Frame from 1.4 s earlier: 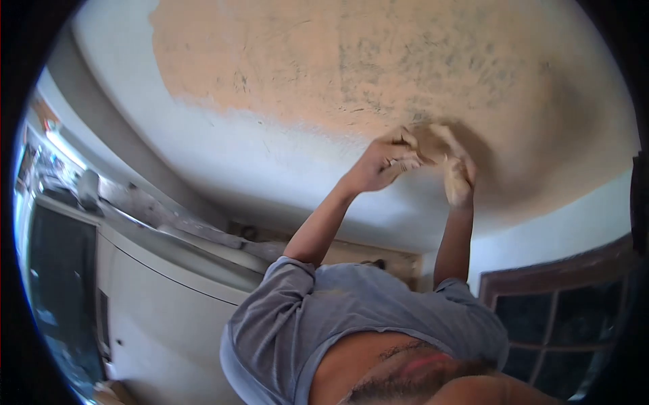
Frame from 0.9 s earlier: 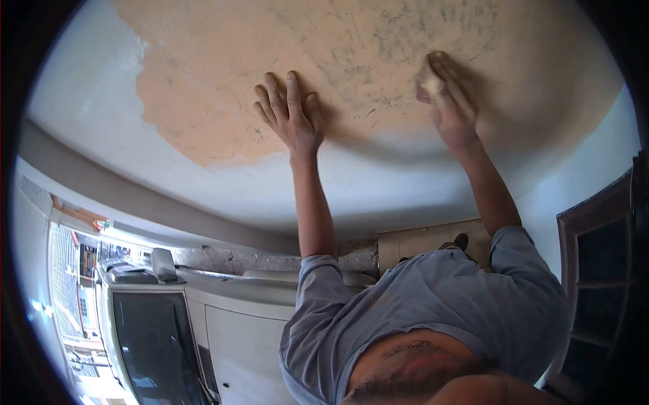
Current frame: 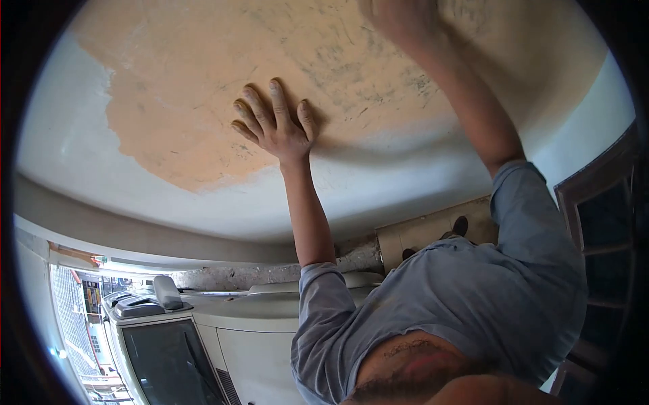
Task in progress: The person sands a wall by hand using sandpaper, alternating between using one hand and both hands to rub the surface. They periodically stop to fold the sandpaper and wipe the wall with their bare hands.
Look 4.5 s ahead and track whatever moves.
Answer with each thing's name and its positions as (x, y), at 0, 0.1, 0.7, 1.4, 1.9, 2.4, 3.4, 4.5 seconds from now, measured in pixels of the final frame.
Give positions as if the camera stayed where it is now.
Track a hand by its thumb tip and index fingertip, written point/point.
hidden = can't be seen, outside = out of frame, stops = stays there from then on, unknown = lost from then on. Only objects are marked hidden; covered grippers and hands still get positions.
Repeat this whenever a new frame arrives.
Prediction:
folded piece of sandpaper: (394, 67) (391, 66) (400, 100) hidden hidden hidden (538, 15) hidden
right hand: outside (383, 69)/(369, 60) (387, 90)/(384, 80) outside unknown

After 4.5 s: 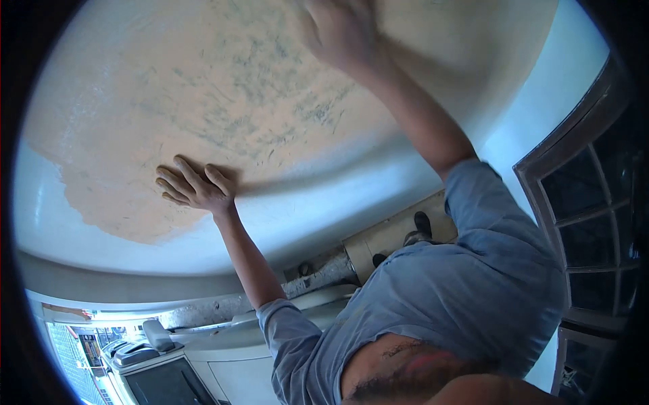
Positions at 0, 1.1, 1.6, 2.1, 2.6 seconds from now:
left hand: (206, 166)/(175, 156) (192, 180)/(168, 170) (184, 188)/(162, 178) (179, 182)/(151, 182) (266, 143)/(230, 126)
right hand: (306, 25)/(287, 13) (129, 100)/(106, 87) (153, 64)/(134, 53) outside outside

